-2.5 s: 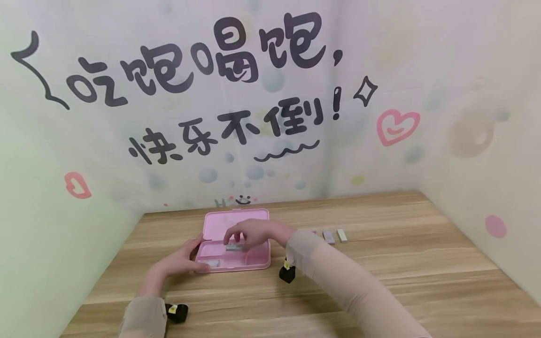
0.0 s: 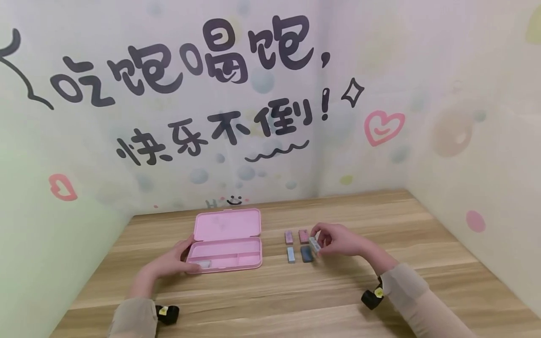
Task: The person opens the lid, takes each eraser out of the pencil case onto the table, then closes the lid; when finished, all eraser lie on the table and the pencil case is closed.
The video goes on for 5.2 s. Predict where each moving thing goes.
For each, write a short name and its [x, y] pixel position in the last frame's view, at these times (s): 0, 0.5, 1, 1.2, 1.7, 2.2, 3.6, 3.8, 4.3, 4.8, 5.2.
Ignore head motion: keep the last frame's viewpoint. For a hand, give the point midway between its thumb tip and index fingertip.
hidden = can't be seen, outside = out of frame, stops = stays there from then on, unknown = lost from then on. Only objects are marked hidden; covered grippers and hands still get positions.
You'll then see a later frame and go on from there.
gray-green patterned eraser: [314, 244] [321, 244] [321, 251] [321, 252] [322, 253] [321, 254] hidden [320, 251] stops
right hand: [313, 246] [320, 245] [320, 252] [320, 253] [320, 253] [320, 252] [220, 249] [212, 251] [203, 258] [201, 262] [200, 264]

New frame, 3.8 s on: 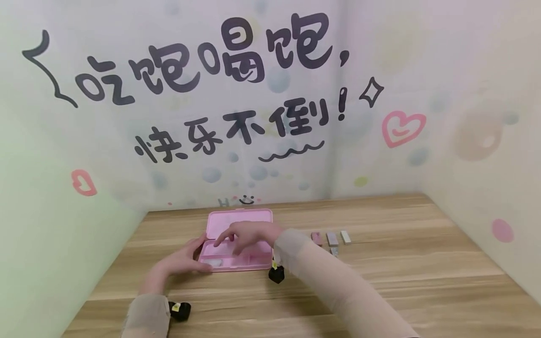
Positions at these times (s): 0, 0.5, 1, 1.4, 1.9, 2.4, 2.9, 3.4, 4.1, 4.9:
pale lavender eraser: [216, 263] [216, 263] [216, 263] [214, 263] [214, 259] [224, 247] [231, 244] [243, 242] [283, 246] [329, 246]
right hand: [225, 250] [216, 257] [213, 261] [213, 262] [214, 257] [225, 245] [232, 244] [243, 241] [282, 246] [328, 248]

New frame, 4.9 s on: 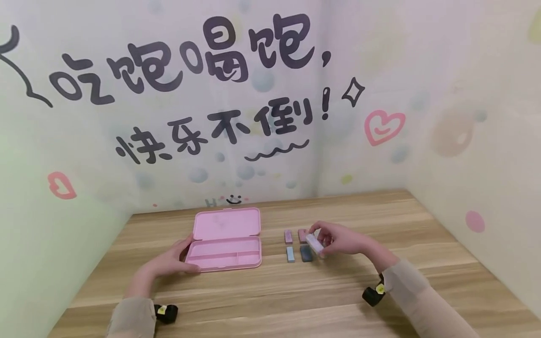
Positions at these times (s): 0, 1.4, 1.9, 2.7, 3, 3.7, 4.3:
pale lavender eraser: [314, 243] [336, 249] stops
right hand: [313, 245] [335, 249] [335, 250] [335, 250] [334, 247] [271, 217] [262, 210]

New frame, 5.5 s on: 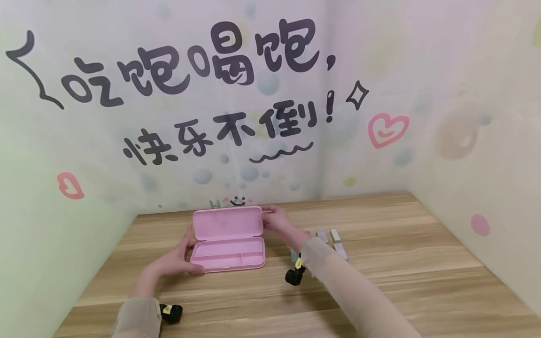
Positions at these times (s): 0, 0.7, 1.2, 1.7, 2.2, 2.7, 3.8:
left hand: [197, 244] [198, 248] [199, 252] [198, 251] [199, 248] [200, 252] [206, 251]
right hand: [258, 213] [259, 220] [250, 237] [249, 245] [249, 250] [250, 251] [255, 251]

